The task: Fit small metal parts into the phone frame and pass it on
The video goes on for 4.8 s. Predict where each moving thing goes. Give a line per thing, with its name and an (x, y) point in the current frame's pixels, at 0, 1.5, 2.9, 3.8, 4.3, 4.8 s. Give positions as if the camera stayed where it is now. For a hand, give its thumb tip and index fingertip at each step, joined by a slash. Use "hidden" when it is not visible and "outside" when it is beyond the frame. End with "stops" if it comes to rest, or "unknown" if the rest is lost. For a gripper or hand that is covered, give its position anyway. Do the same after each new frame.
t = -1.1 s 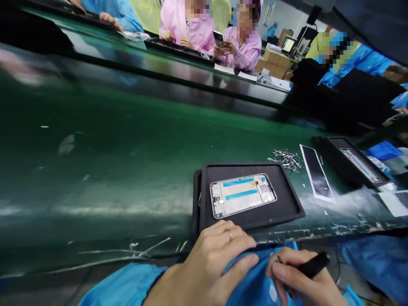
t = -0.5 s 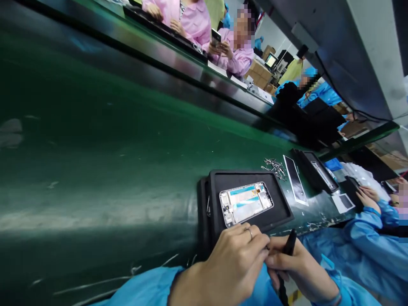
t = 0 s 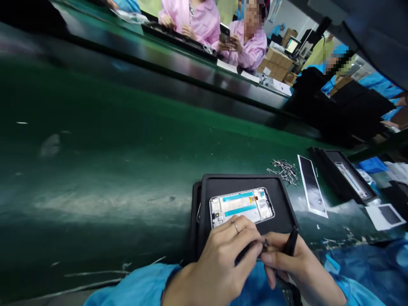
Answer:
black tweezers: (289, 248) (298, 232) (270, 231) (286, 218) (296, 211) (276, 231)
small metal strip part: (265, 245) (264, 229) (255, 198) (265, 203) (272, 206) (256, 199)
left hand: (257, 244)/(266, 249) (262, 228)/(264, 235) (251, 187)/(251, 197) (260, 194)/(262, 199) (266, 205)/(268, 214) (251, 192)/(249, 202)
right hand: (258, 254)/(254, 257) (268, 227)/(270, 239) (274, 215)/(256, 205) (277, 209)/(269, 193) (275, 209)/(270, 212) (277, 212)/(261, 200)

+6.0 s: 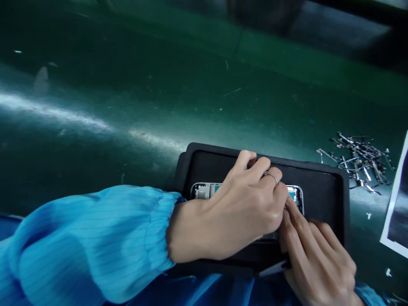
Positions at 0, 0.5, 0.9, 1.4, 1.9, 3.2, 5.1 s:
black tray with phone frame: (265, 211) (265, 211) (265, 211) (265, 211) (265, 211) (265, 211) (213, 89)
black tweezers: (275, 269) (277, 269) (278, 270) (277, 270) (284, 275) (280, 267) hidden
left hand: (264, 195)/(264, 203) (265, 192)/(266, 201) (266, 195)/(266, 202) (264, 192)/(266, 203) (278, 194)/(278, 191) (257, 184)/(256, 200) (94, 44)/(130, 72)
right hand: (292, 239)/(275, 212) (294, 239)/(274, 214) (297, 241)/(275, 214) (298, 236)/(276, 213) (301, 242)/(274, 216) (295, 232)/(279, 209) unknown

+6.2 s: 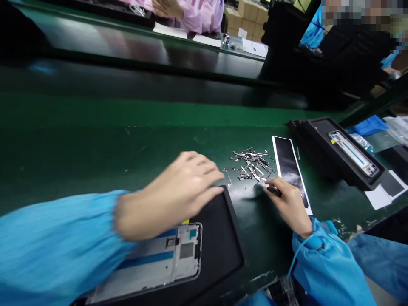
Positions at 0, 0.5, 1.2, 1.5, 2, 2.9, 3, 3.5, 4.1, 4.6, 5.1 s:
black tweezers: (273, 190) (274, 185) (290, 191) (289, 193) (291, 192) (290, 192) (290, 194) (286, 206) (289, 194) (287, 191) (291, 191)
small metal strip part: hidden hidden (262, 179) (262, 178) (264, 186) (263, 193) (262, 193) (263, 189) stops
left hand: (219, 188)/(217, 185) (253, 177)/(254, 180) (264, 175)/(261, 175) (263, 171)/(261, 174) (260, 187)/(261, 194) (263, 185)/(265, 190) (261, 186)/(265, 191) (261, 184)/(262, 190) (257, 192)/(260, 198) (263, 188)/(260, 198) (257, 191)/(258, 197)
right hand: (266, 186)/(264, 186) (269, 182)/(266, 185) (271, 182)/(264, 184) (264, 188)/(263, 190) (266, 187)/(266, 186) (266, 188)/(266, 193) (266, 189)/(266, 195) (266, 195)/(265, 195) (266, 189)/(264, 187) (265, 186)/(265, 192) (266, 188)/(265, 194)

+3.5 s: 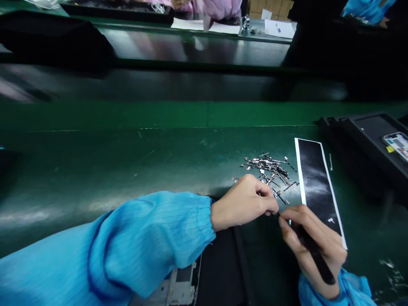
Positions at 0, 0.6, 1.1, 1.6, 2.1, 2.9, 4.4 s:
black tweezers: (311, 248) (316, 230) (313, 223) (320, 226) (320, 223) (319, 216) outside
small metal strip part: (278, 214) (277, 211) (279, 214) (279, 214) (280, 214) (285, 211) (231, 281)
left hand: (276, 207)/(277, 216) (271, 215)/(274, 225) (279, 214)/(274, 226) (271, 215)/(271, 225) (273, 213)/(274, 225) (284, 219)/(283, 231) (256, 252)/(245, 269)
right hand: (282, 223)/(280, 225) (283, 214)/(280, 212) (282, 208)/(280, 217) (282, 214)/(281, 222) (283, 213)/(281, 222) (287, 207)/(284, 218) (226, 297)/(225, 288)

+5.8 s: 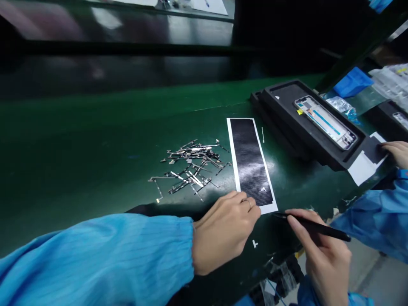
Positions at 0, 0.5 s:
black tweezers: (312, 226) (294, 223)
right hand: (292, 223)/(290, 217) (266, 218)/(268, 212)

